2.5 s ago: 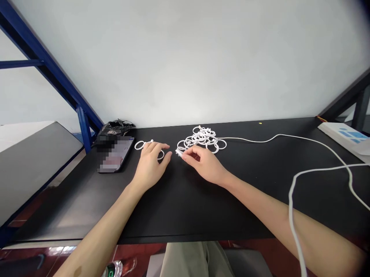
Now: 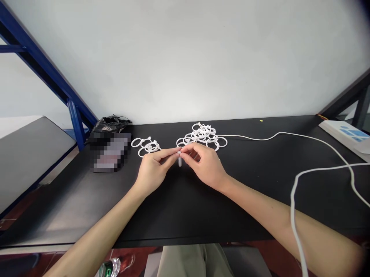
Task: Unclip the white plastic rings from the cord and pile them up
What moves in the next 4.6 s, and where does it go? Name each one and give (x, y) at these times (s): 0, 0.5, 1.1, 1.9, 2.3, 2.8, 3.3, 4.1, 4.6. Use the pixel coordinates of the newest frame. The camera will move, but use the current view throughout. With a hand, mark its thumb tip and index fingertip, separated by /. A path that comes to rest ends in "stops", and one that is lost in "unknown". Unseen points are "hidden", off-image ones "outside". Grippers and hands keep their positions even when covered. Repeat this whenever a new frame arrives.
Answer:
white plastic ring: (180, 158) (182, 158) (181, 160) (153, 146) hidden hidden hidden hidden hidden
white plastic ring: hidden hidden hidden hidden (180, 150) (171, 156) (169, 156) (169, 163) (168, 156)
left hand: (179, 154)/(181, 149) (179, 153)/(178, 153) (178, 154)/(178, 155) (157, 147)/(152, 140) (171, 153)/(171, 145) (171, 152)/(172, 151) (164, 150)/(168, 145) (162, 150)/(164, 146) (162, 149)/(164, 148)
right hand: (181, 154)/(180, 155) (181, 154)/(180, 154) (181, 154)/(181, 156) (188, 154)/(188, 151) (188, 153)/(186, 155) (184, 151)/(182, 149) (176, 166)/(175, 162) (165, 175)/(170, 164) (189, 147)/(187, 145)

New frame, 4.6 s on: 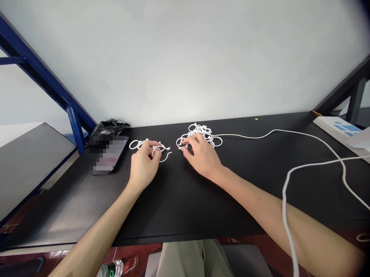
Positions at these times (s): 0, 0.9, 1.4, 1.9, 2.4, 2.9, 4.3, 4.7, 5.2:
white plastic ring: (164, 156) (170, 153) (174, 156) (174, 157) (176, 161) (166, 155) hidden hidden hidden
left hand: (158, 150)/(160, 148) (173, 158)/(172, 145) (178, 161)/(175, 151) (171, 154)/(170, 155) (173, 156)/(172, 158) (172, 156)/(169, 150) (179, 160)/(173, 151) (176, 159)/(174, 152) (170, 154)/(172, 150)
right hand: (185, 147)/(183, 145) (177, 154)/(177, 154) (175, 154)/(172, 152) (174, 153)/(174, 155) (173, 155)/(176, 159) (184, 141)/(182, 146) (176, 152)/(177, 150) (173, 155)/(172, 149) (173, 158)/(174, 151)

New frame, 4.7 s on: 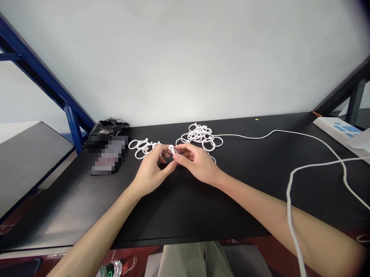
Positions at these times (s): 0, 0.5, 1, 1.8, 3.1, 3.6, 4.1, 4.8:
white plastic ring: (173, 151) (173, 152) (182, 157) (182, 159) (185, 159) (182, 156) (152, 150) hidden
left hand: (176, 160)/(174, 152) (171, 154)/(173, 150) (172, 157)/(174, 156) (174, 159)/(176, 160) (173, 159)/(175, 158) (171, 157)/(173, 158) (156, 147)/(156, 148) (157, 149)/(160, 148)
right hand: (173, 155)/(172, 149) (174, 158)/(174, 151) (179, 162)/(175, 150) (181, 159)/(179, 160) (177, 164)/(176, 155) (176, 165)/(174, 153) (189, 147)/(184, 140) (186, 149)/(184, 151)

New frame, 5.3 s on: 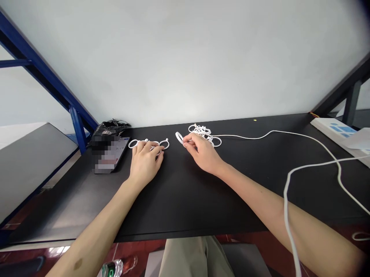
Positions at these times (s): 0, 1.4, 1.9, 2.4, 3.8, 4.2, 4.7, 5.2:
white plastic ring: (180, 138) (181, 155) (180, 157) (180, 157) (186, 147) (182, 148) stops
left hand: (163, 152)/(165, 149) (166, 140)/(163, 140) (168, 141)/(169, 142) (167, 146)/(168, 144) (185, 148)/(185, 146) (182, 143)/(183, 143) (184, 143)/(182, 143) (184, 145)/(181, 145)
right hand: (185, 143)/(183, 145) (180, 152)/(180, 151) (179, 153)/(179, 153) (179, 153)/(179, 153) (184, 142)/(183, 142) stops

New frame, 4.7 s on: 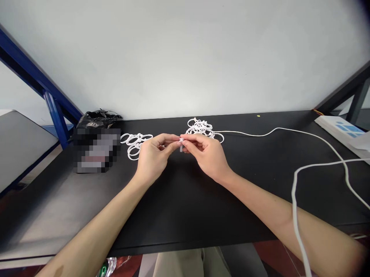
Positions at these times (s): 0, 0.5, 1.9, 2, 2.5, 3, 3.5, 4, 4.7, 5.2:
white plastic ring: hidden hidden hidden hidden (171, 139) (178, 142) (178, 142) (180, 142) (181, 145) (180, 146)
left hand: (182, 140)/(180, 140) (183, 142)/(179, 142) (154, 137)/(152, 132) (160, 137)/(159, 132) (170, 136)/(170, 138) (178, 139)/(177, 138) (178, 137)/(177, 136) (180, 142)/(178, 137) (181, 142)/(178, 140) (178, 142)/(178, 148)
right hand: (183, 142)/(179, 138) (184, 141)/(179, 141) (190, 146)/(189, 146) (191, 144)/(189, 148) (181, 144)/(180, 140) (175, 148)/(184, 157) (173, 152)/(175, 136) (174, 152)/(179, 141) (183, 140)/(182, 141) (183, 144)/(181, 146)

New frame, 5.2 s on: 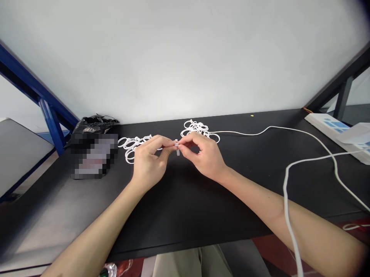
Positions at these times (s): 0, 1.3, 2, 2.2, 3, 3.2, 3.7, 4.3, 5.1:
white plastic ring: (177, 148) (158, 145) hidden hidden hidden hidden hidden hidden hidden
white plastic ring: hidden hidden (171, 143) (177, 145) (175, 148) (177, 149) (176, 149) (153, 143) hidden
left hand: (175, 144)/(176, 149) (164, 142)/(165, 143) (170, 138)/(170, 142) (173, 142)/(176, 143) (176, 142)/(174, 142) (176, 144)/(175, 144) (177, 144)/(176, 143) (157, 144)/(154, 140) (171, 148)/(172, 146)
right hand: (180, 145)/(179, 148) (195, 132)/(194, 132) (173, 153)/(175, 135) (171, 154)/(172, 140) (175, 149)/(175, 140) (180, 144)/(178, 145) (179, 144)/(180, 147) (199, 130)/(199, 130) (191, 139)/(187, 141)

